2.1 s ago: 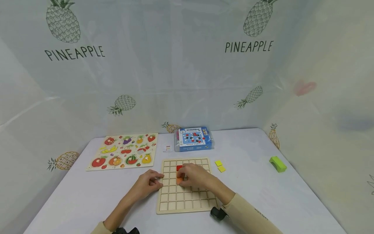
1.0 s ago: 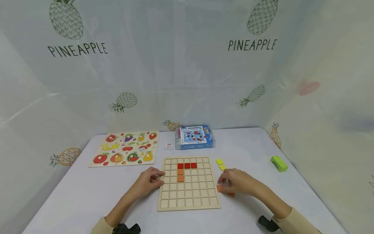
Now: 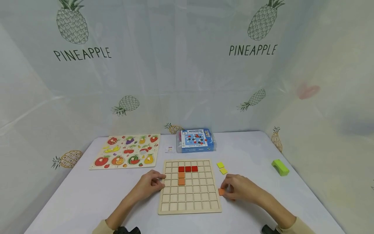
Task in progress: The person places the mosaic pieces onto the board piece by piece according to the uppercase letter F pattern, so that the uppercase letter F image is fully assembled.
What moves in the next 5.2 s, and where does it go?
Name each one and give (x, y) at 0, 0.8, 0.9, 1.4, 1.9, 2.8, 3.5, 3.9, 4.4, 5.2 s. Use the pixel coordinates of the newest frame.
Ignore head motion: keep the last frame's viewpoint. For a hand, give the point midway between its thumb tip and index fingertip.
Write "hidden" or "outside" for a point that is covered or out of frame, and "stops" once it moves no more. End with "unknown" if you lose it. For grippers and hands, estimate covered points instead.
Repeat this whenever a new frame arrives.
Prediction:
orange square tile: (221, 192) (219, 189) (217, 189) (207, 189) (196, 189) (183, 188) stops
right hand: (224, 196) (221, 193) (219, 193) (209, 192) (197, 192) (183, 191) (182, 192) (184, 190) (210, 189) (232, 199)

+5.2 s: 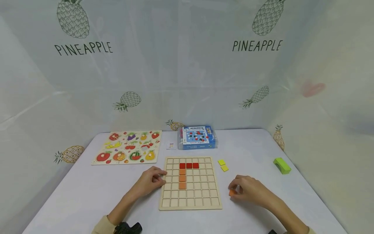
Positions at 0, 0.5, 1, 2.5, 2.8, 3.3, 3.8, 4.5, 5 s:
orange square tile: (233, 192) (232, 191) (232, 192) (205, 192) (196, 193) (187, 193) (183, 194) stops
right hand: (233, 197) (234, 196) (235, 196) (205, 196) (196, 197) (185, 196) (182, 197) (182, 197) (187, 193)

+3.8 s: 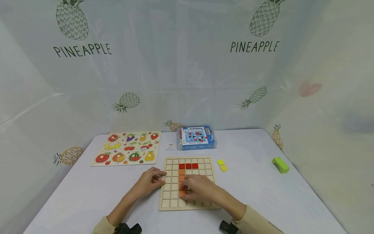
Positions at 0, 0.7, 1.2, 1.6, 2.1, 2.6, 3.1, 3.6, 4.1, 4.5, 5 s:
yellow square tile: (224, 168) (224, 168) (224, 168) (224, 168) (224, 168) (224, 167) (224, 167) (223, 167) (217, 169) (210, 171) (198, 175)
right hand: (181, 197) (181, 197) (186, 193) (203, 181) (224, 170) (227, 171) (228, 172) (227, 171) (221, 173) (213, 176) (200, 179)

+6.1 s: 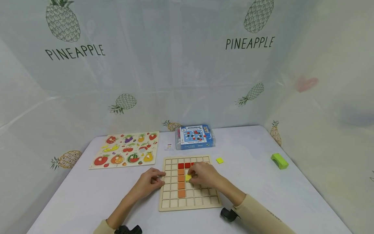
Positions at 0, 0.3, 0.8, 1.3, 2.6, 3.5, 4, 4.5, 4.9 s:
yellow square tile: (220, 161) (220, 161) (220, 161) hidden (220, 160) (215, 163) (207, 169) (199, 175) (196, 177)
right hand: (190, 181) (190, 181) (194, 176) (211, 167) (222, 163) (217, 166) (209, 172) (201, 179) (198, 180)

